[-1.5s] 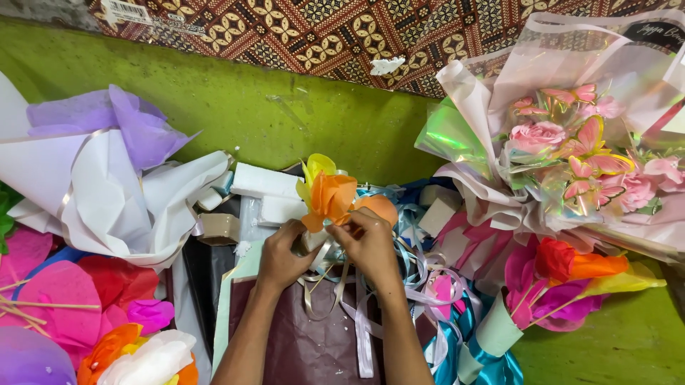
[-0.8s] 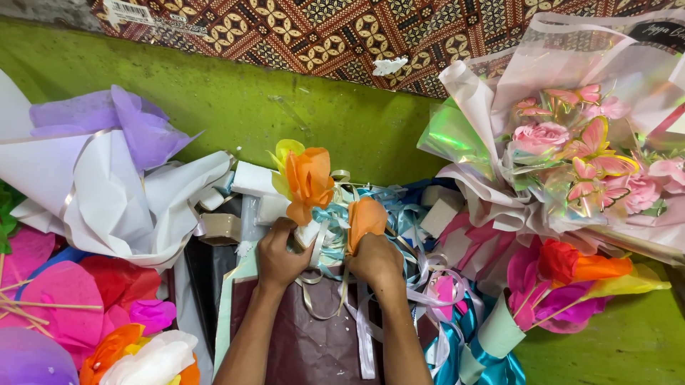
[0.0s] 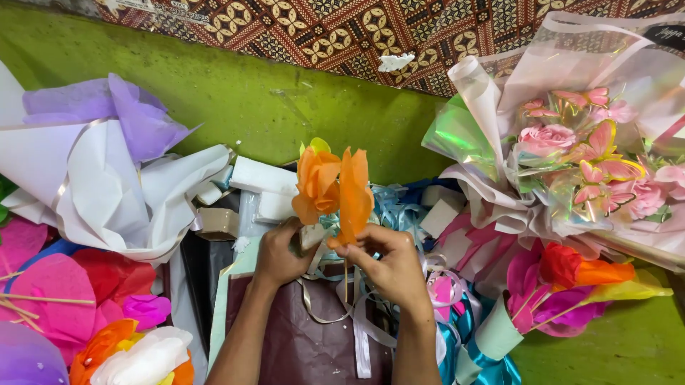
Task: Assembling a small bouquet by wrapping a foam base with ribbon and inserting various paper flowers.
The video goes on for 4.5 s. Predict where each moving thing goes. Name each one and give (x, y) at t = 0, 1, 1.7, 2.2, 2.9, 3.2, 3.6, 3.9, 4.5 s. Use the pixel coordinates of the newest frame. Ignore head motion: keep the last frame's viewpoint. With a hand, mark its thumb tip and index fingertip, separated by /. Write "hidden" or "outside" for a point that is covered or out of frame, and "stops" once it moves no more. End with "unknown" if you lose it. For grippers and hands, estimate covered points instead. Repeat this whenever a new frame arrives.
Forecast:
small bouquet on foam base: (316, 198) (323, 204) (324, 202) (332, 194) (332, 189) (332, 188) (333, 181) (333, 177) (332, 184)
light orange paper flower: (354, 199) (375, 193) (341, 196) (348, 184) (344, 178) (344, 176) stops
red paper flower: (116, 277) (116, 277) (116, 277) (116, 277) (116, 277) (125, 276) (206, 227) (339, 219) (375, 219)
large pink paper flower: (56, 299) (56, 299) (56, 299) (56, 299) (56, 299) (56, 299) (79, 248) (219, 218) (329, 272)
dark orange paper flower: (101, 348) (101, 348) (101, 348) (101, 348) (101, 348) (101, 348) (140, 308) (249, 280) (352, 317)
small magenta paper flower: (146, 310) (146, 310) (146, 310) (146, 310) (146, 310) (146, 310) (186, 298) (305, 283) (274, 383)
right hand: (341, 247)/(348, 245) (343, 211)/(339, 214) (323, 219)/(327, 217) (326, 257)/(331, 259) (121, 300)/(131, 293) (137, 281)/(138, 277) (230, 250)/(236, 245) (364, 234)/(360, 232) (400, 246)/(404, 230)

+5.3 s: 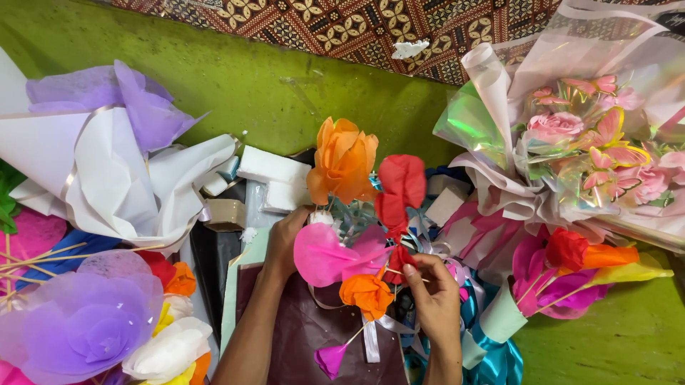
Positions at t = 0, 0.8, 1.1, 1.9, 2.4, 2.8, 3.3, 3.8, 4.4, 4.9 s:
red paper flower: (399, 196) (353, 232) (357, 229) (357, 234) (382, 256) stops
large pink paper flower: (336, 256) (312, 280) (314, 280) (316, 271) (324, 266) (324, 266) (324, 266) (327, 262) (322, 260) (316, 266)
dark orange paper flower: (366, 294) (324, 329) (325, 325) (349, 330) (429, 338) (484, 326) (386, 238) stops
right hand: (404, 270)/(404, 263) (359, 305)/(357, 296) (357, 300)/(357, 297) (355, 299)/(365, 305) (396, 288)/(375, 299) (446, 301)/(422, 304) (368, 291)/(366, 288) (355, 293)/(361, 295) (347, 298)/(356, 305) (346, 297)/(350, 277)

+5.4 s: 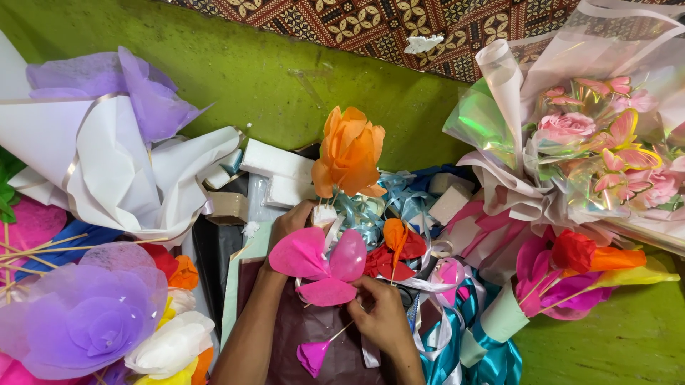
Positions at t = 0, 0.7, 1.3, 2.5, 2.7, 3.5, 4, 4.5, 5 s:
small bouquet on foam base: (345, 168) (345, 167) (358, 132) (348, 158) (344, 166) (346, 172) (340, 178) (342, 176) (348, 180)
light orange paper flower: (353, 154) (353, 152) hidden (354, 150) (352, 152) (357, 160) (352, 167) (347, 168) hidden
large pink paper flower: (320, 264) (349, 252) (303, 202) (27, 211) stops
dark orange paper flower: (395, 235) (395, 235) (395, 235) (395, 235) (395, 235) (527, 279) (398, 181) (382, 172) (362, 172)
right hand: (348, 297)/(342, 291) (338, 298)/(376, 304) (315, 259)/(311, 226) (297, 243)/(300, 239) (384, 254)/(382, 254) (408, 258)/(401, 251) (343, 195)/(346, 208) (341, 197)/(344, 208) (328, 207)/(335, 214)

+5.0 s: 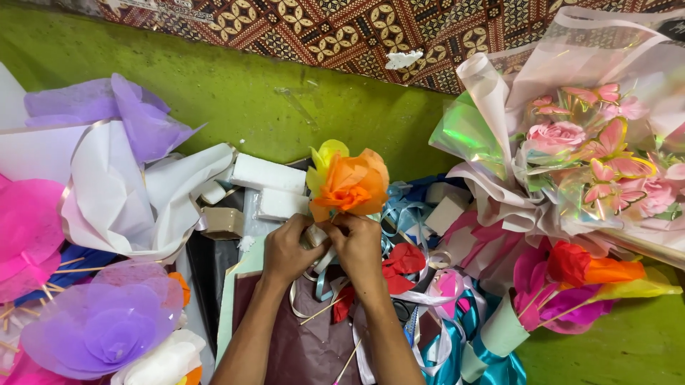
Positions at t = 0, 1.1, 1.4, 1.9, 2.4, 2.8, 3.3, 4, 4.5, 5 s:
small bouquet on foam base: (340, 192) (311, 185) (316, 183) (318, 180) (318, 180) (309, 182) (321, 186) (332, 188) stops
red paper flower: (401, 267) (390, 270) (406, 254) (385, 215) (388, 137) (366, 136) (371, 167) (379, 186) (374, 208) (365, 202)
dark orange paper flower: (351, 186) (304, 179) (308, 176) (309, 170) (306, 169) (300, 171) (314, 183) (330, 186) (329, 188) (322, 182)
left hand: (322, 234)/(312, 228) (324, 231)/(301, 217) (323, 232)/(303, 218) (319, 231)/(304, 220) (317, 232)/(303, 219) (319, 228)/(301, 219) (322, 230)/(305, 222) (324, 231)/(309, 223) (323, 227)/(310, 224) (319, 231)/(305, 222)
right hand: (321, 221)/(328, 227) (324, 320)/(325, 326) (349, 311)/(358, 313) (427, 302)/(429, 276) (394, 263)/(390, 254) (331, 226)/(332, 222) (332, 222)/(333, 219) (335, 219)/(345, 227) (345, 223)/(348, 225) (349, 238)/(349, 212)

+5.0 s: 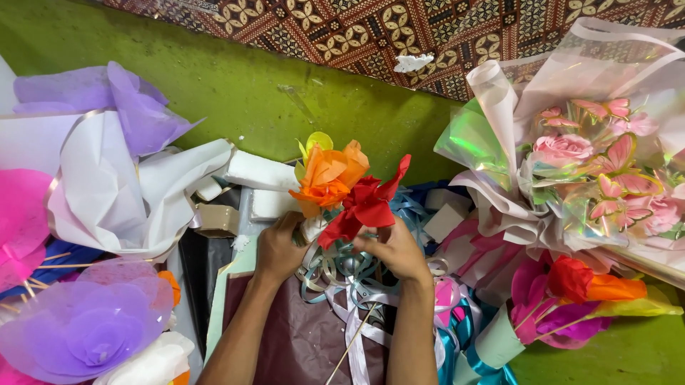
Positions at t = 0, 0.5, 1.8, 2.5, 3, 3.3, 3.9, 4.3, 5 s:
red paper flower: (366, 205) (367, 208) (368, 198) (369, 200) (363, 198) (363, 195) (374, 203) (391, 199) (389, 210)
dark orange paper flower: (323, 184) (324, 184) (322, 177) (321, 177) (320, 172) (320, 169) (331, 185) (338, 191) (339, 192)
small magenta paper flower: outside outside outside outside outside outside (400, 245) (363, 221) (347, 230)
right hand: (348, 242)/(349, 214) (363, 215)/(357, 210) (375, 221)/(397, 190) (402, 208)/(414, 189) (371, 356)/(342, 347) (353, 349)/(348, 348) (340, 238)/(345, 247) (327, 230)/(329, 242) (316, 235)/(316, 237)

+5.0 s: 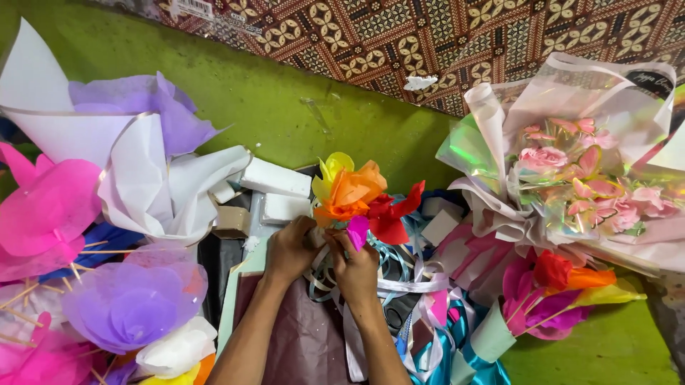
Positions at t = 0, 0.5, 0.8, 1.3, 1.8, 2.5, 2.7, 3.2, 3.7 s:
small bouquet on foam base: (347, 199) (353, 202) (344, 194) (322, 185) (319, 181) (407, 211) (411, 241) (351, 249) (393, 237)
red paper flower: (392, 216) (404, 218) (379, 204) (350, 183) (350, 177) (437, 201) (446, 235) (375, 229) (417, 229)
dark orange paper flower: (346, 199) (355, 203) (333, 184) (296, 168) (291, 159) (390, 174) (399, 201) (334, 209) (389, 193)
small magenta paper flower: (358, 230) (376, 224) (359, 198) (319, 174) (312, 164) (413, 166) (428, 195) (354, 200) (413, 187)
pale lavender ribbon: (353, 326) (353, 326) (353, 326) (382, 304) (417, 289) (447, 305) stops
left hand: (326, 239)/(315, 229) (325, 242)/(319, 229) (330, 239)/(311, 229) (323, 238)/(304, 220) (325, 238)/(307, 224) (328, 239)/(336, 248) (323, 225)/(340, 238) (303, 343)/(284, 320) unknown
right hand: (328, 236)/(328, 237) (338, 235)/(339, 240) (325, 271)/(336, 252) (397, 263)/(394, 253) (355, 293)/(366, 287) (366, 261)/(378, 245) (367, 294)/(365, 277) (337, 288)/(340, 279) (371, 262)/(373, 259)

